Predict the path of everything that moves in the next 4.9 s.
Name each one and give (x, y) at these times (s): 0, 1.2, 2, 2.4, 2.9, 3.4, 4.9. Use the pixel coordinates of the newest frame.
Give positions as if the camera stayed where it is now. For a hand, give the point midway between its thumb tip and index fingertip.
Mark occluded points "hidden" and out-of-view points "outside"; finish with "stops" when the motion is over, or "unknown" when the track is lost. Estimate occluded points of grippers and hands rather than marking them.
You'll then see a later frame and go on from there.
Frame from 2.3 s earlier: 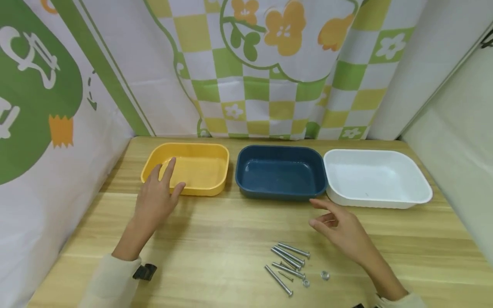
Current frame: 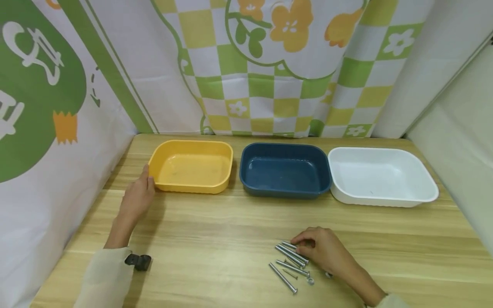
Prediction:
long silver bolt: (291, 246) (261, 207) (211, 179) (205, 178) (207, 185) (166, 175) (166, 175)
right hand: (295, 245) (268, 207) (218, 178) (212, 178) (211, 179) (212, 179) (273, 204)

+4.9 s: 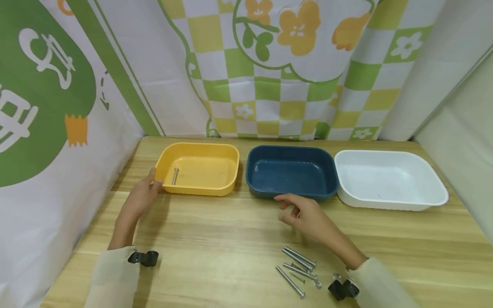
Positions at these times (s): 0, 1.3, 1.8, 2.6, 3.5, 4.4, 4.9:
long silver bolt: (300, 256) (300, 256) (300, 256) (296, 254) (281, 233) (239, 191) (220, 181)
right hand: (280, 207) (310, 238) (303, 247) (300, 251) (290, 232) (247, 192) (228, 181)

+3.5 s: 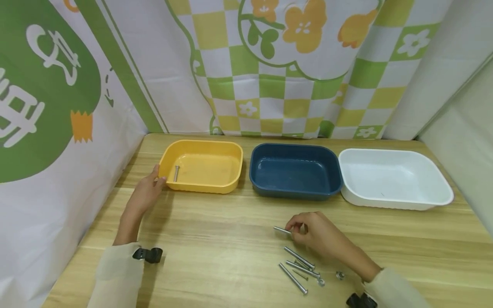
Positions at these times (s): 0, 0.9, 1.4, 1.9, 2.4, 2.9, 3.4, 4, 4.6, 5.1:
long silver bolt: (284, 231) (242, 189) (224, 178) (215, 181) (214, 173) (208, 156) stops
right hand: (293, 230) (251, 190) (232, 179) (222, 178) (222, 180) (238, 181) (263, 190) (279, 201) (301, 216) (306, 230)

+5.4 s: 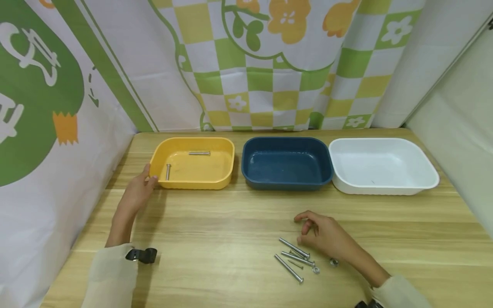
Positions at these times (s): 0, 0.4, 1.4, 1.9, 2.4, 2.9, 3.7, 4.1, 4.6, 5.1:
long silver bolt: (294, 247) (294, 247) (287, 245) (286, 243) (275, 226) (253, 205) (215, 175) (204, 171) (202, 174) (209, 157)
right hand: (298, 228) (293, 234) (291, 244) (292, 243) (282, 226) (261, 204) (222, 175) (212, 171) (210, 174) (210, 175)

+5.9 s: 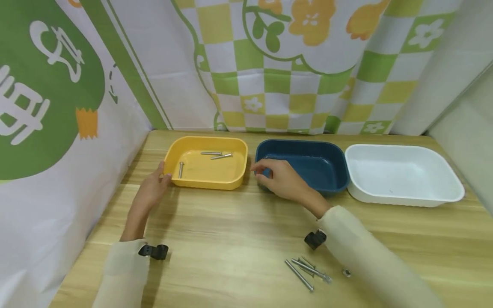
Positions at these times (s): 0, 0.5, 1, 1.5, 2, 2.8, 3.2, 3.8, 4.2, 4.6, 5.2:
long silver bolt: (309, 268) (309, 268) (309, 268) (309, 268) (309, 268) (307, 266) (306, 266) (302, 265) (299, 264) (299, 263) (293, 254)
right hand: (256, 173) (292, 194) (308, 217) (318, 253) (315, 263) (310, 268) (304, 265) (301, 264) (301, 264) (300, 263) (297, 256)

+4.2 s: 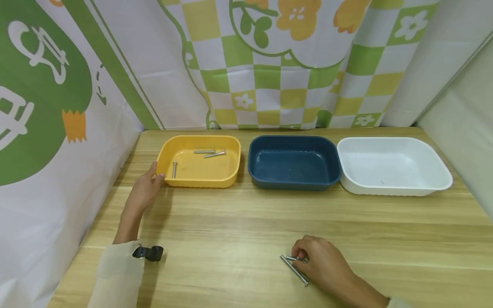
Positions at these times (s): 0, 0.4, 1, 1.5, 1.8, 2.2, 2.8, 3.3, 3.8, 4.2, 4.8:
long silver bolt: (294, 258) (294, 257) (287, 249) (277, 239) (265, 220) (251, 197) (223, 172) (214, 165) (207, 176) (200, 158) (200, 158)
right hand: (296, 258) (295, 258) (292, 250) (283, 239) (271, 220) (256, 198) (228, 172) (218, 165) (216, 169) (226, 169) (257, 181)

